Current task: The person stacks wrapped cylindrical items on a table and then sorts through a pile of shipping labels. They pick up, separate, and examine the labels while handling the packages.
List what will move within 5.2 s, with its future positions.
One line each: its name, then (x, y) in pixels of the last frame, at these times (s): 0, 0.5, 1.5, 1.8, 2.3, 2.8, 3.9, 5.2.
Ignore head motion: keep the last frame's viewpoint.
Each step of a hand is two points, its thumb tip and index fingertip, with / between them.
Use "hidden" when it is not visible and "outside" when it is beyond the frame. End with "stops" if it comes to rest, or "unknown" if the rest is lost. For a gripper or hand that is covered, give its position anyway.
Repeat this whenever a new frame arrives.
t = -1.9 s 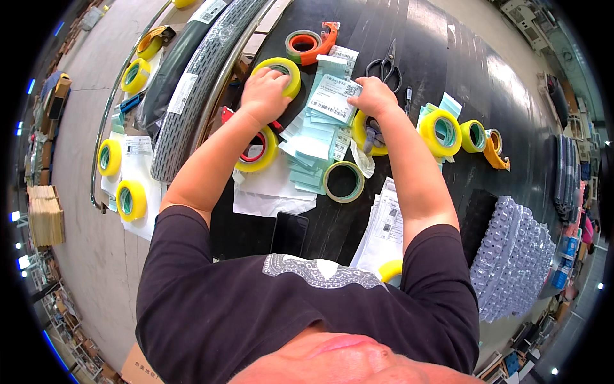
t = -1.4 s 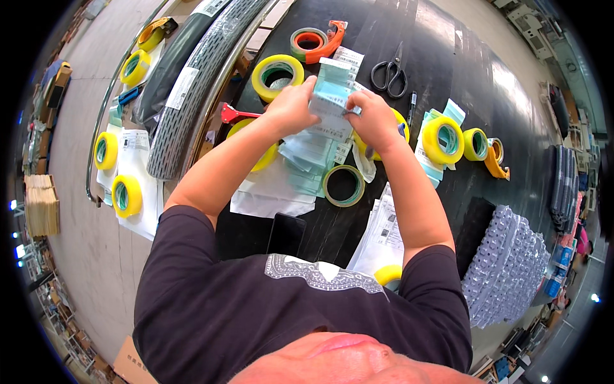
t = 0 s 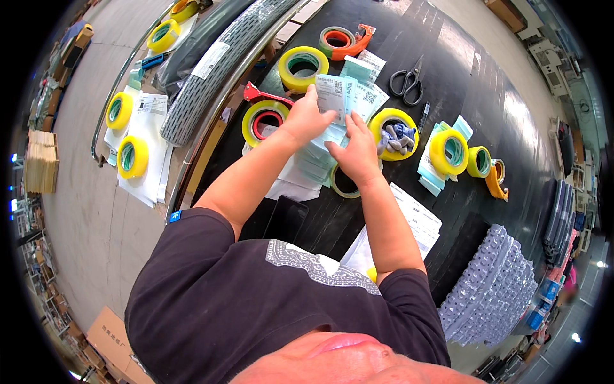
folded strip of shipping labels: (338, 98) (350, 98) (328, 88) (343, 94) (337, 96) (320, 89) (323, 94) (327, 97)
left hand: (338, 115)/(316, 89) (342, 102)/(319, 85) (308, 98)/(313, 89) (316, 109)/(321, 100) (312, 108)/(316, 91) (287, 99)/(294, 88) (288, 96)/(298, 90) (294, 97)/(304, 89)
right hand: (329, 145)/(346, 116) (328, 148)/(335, 116) (347, 137)/(356, 123) (359, 114)/(369, 90) (367, 100)/(379, 76) (325, 122)/(336, 95) (349, 113)/(364, 95) (304, 142)/(320, 103)

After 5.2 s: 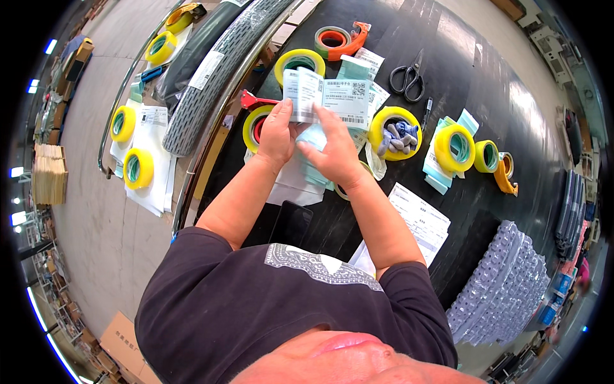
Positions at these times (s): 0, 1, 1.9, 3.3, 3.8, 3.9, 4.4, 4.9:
right hand: (303, 147)/(318, 106) (307, 146)/(319, 111) (341, 119)/(365, 99) (328, 127)/(341, 96) (333, 123)/(351, 96) (352, 113)/(378, 92) (302, 151)/(307, 118) (349, 117)/(381, 97)

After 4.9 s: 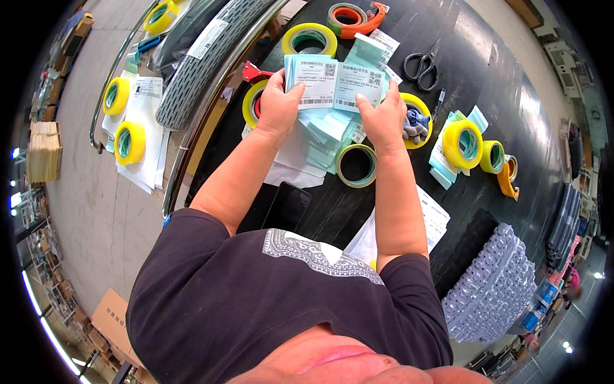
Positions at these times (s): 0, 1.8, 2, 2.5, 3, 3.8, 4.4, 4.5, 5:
right hand: (359, 99)/(394, 82) (364, 101)/(396, 80) (366, 100)/(398, 81) (329, 118)/(346, 86) (304, 134)/(309, 101) (360, 98)/(396, 84) (301, 144)/(306, 106) (308, 138)/(317, 100) (358, 101)/(392, 86)

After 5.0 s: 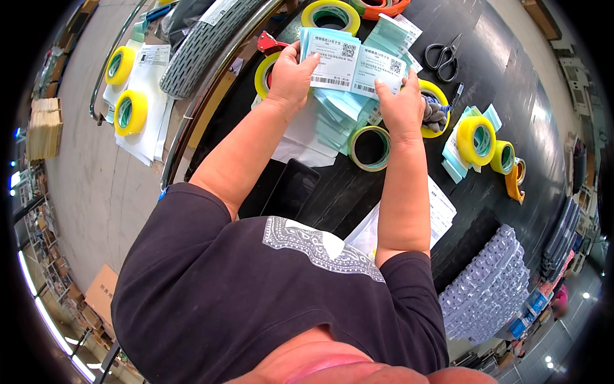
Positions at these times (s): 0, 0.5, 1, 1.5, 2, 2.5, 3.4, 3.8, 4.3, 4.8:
folded strip of shipping labels: (351, 65) (353, 65) (353, 62) (352, 62) (351, 63) (352, 66) (328, 51) stops
left hand: (318, 55)/(315, 43) (318, 55)/(313, 42) (315, 52)/(313, 42) (321, 56)/(309, 42) (315, 56)/(306, 43) (315, 58)/(307, 43) (300, 42)/(297, 32) stops
right hand: (377, 82)/(412, 72) (385, 83)/(415, 72) (320, 116)/(326, 79) (319, 115)/(325, 79) (383, 80)/(413, 68) (387, 78)/(408, 64) (354, 81)/(365, 64) (356, 80)/(367, 62) stops

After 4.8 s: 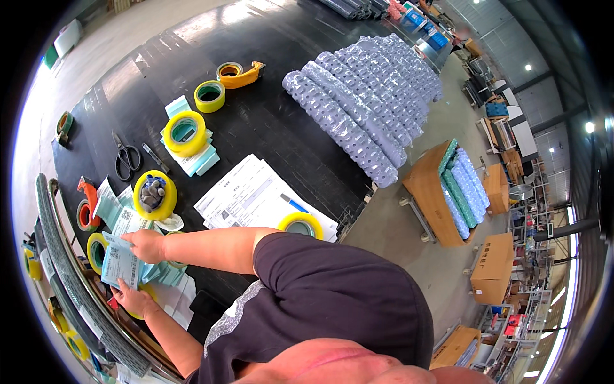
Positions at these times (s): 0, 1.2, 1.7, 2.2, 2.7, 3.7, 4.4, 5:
folded strip of shipping labels: (120, 262) (123, 239) (117, 240) (115, 244) (116, 245) stops
left hand: (116, 279)/(112, 279) (114, 266)/(108, 263) (107, 263)/(100, 265) (106, 266)/(99, 269) (109, 265)/(103, 265) (107, 270)/(100, 272) stops
right hand: (134, 249)/(123, 237) (304, 193)/(298, 175) (349, 168)/(365, 143) (349, 168)/(364, 145) (387, 137)/(413, 124) (405, 117)/(432, 124) (356, 143)/(368, 133) (357, 142)/(367, 134)

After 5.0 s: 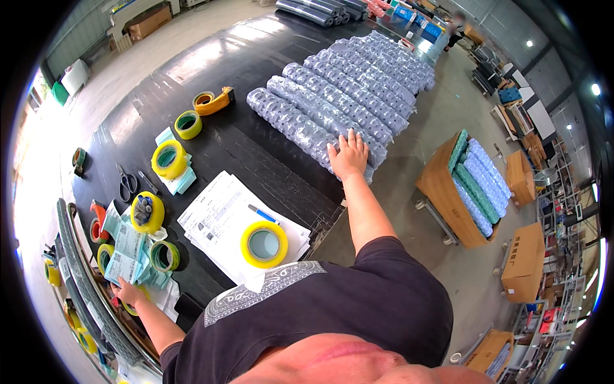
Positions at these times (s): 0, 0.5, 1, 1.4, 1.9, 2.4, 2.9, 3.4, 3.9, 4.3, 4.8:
folded strip of shipping labels: (125, 259) (125, 257) (129, 252) (142, 239) (127, 254) (126, 258) (131, 254) (132, 256) (126, 260) (129, 261) (131, 259)
left hand: (117, 276)/(112, 277) (117, 276)/(113, 278) (120, 271)/(116, 271) (123, 267)/(119, 266) (121, 272)/(116, 271) (123, 276)/(118, 274) (124, 273)/(119, 275) (125, 276)/(120, 277) stops
right hand: (331, 146)/(343, 136) (331, 146)/(341, 137) (348, 129)/(347, 125) (356, 135)/(379, 131) (326, 153)/(344, 147) (317, 165)/(339, 148) (146, 240)/(143, 231) (125, 218)/(125, 209) (112, 231)/(115, 227) (151, 292)/(136, 280) (130, 232)/(125, 223)

